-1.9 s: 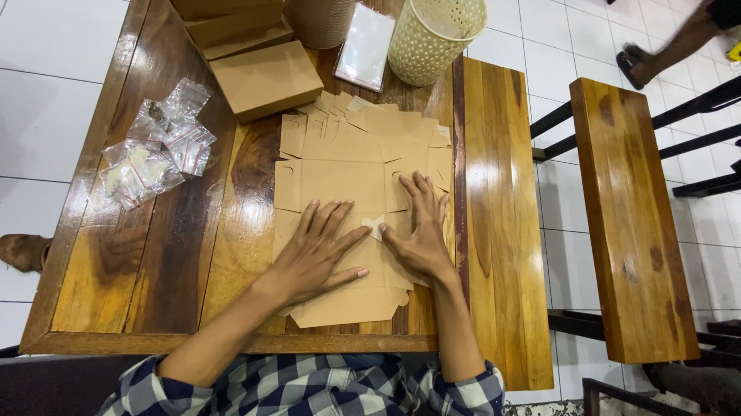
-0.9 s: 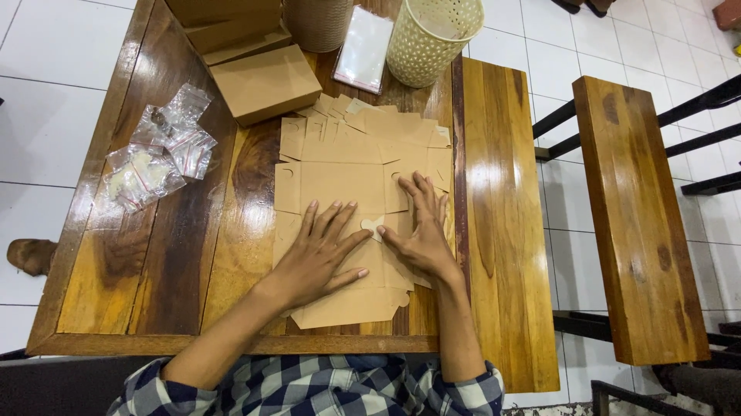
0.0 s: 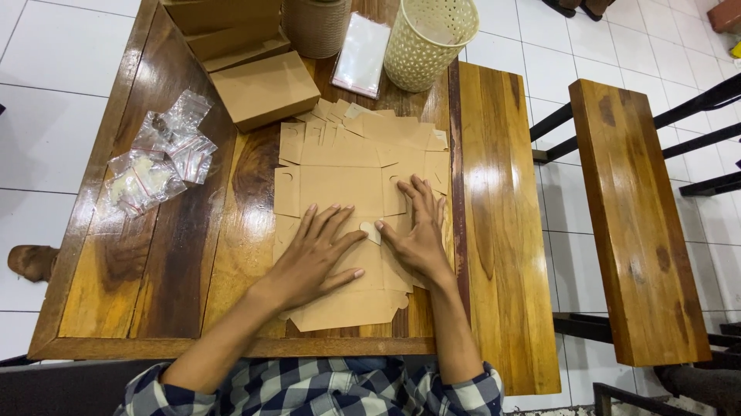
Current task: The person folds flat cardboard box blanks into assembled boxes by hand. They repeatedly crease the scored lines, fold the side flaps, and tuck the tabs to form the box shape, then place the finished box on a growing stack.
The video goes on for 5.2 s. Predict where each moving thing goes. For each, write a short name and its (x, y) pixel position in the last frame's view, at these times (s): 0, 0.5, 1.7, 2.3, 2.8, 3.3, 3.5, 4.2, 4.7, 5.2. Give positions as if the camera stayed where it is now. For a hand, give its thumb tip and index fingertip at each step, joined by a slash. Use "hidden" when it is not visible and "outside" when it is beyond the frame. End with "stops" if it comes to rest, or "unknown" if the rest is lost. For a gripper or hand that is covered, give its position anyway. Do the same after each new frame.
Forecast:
left hand: (363, 275)/(366, 239) (286, 263)/(256, 232) (295, 255)/(290, 232) (301, 252)/(297, 213) (303, 251)/(305, 211) (303, 236)/(308, 209) (307, 241)/(309, 210) (306, 240)/(308, 210) (305, 238)/(307, 206) (307, 248)/(310, 208)
right hand: (373, 226)/(395, 183) (378, 220)/(396, 186) (377, 230)/(395, 188) (377, 220)/(375, 190) (323, 229)/(326, 200) stops

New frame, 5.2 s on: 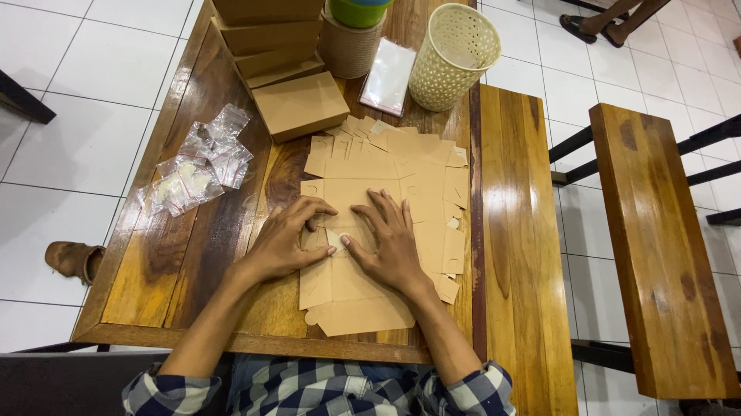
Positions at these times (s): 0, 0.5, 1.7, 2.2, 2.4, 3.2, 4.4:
left hand: (330, 254)/(334, 216) (330, 245)/(334, 215) (328, 252)/(332, 218) (326, 237)/(330, 212) (325, 246)/(330, 214) (324, 251)/(329, 245) (315, 224)/(296, 189)
right hand: (344, 240)/(352, 209) (343, 239)/(351, 210) (344, 239)/(351, 210) (344, 239)/(351, 209) (344, 239)/(351, 210) (405, 241)/(389, 235) (396, 248)/(403, 244)

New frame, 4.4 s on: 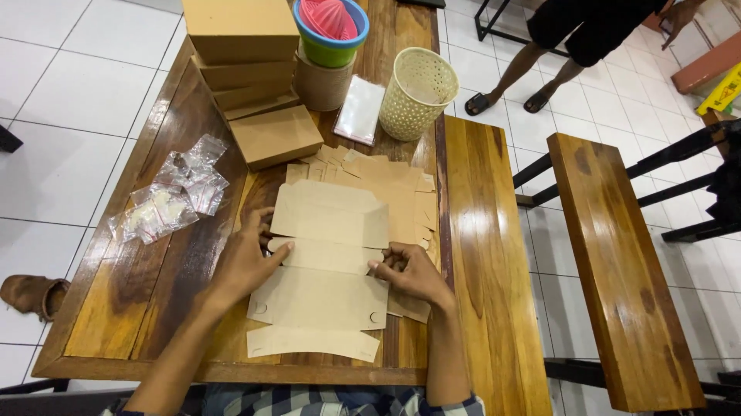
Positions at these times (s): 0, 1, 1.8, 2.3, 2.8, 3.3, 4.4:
left hand: (290, 247)/(272, 214) (353, 260)/(356, 228) (350, 260)/(351, 224) (350, 260)/(351, 222) (350, 260)/(351, 223) (302, 217)/(298, 202) (293, 213)/(288, 186)
right hand: (369, 269)/(377, 265) (350, 239)/(361, 208) (355, 239)/(370, 191) (362, 214)/(374, 189) (353, 247)/(370, 190) (354, 233)/(371, 191) (351, 239)/(353, 205)

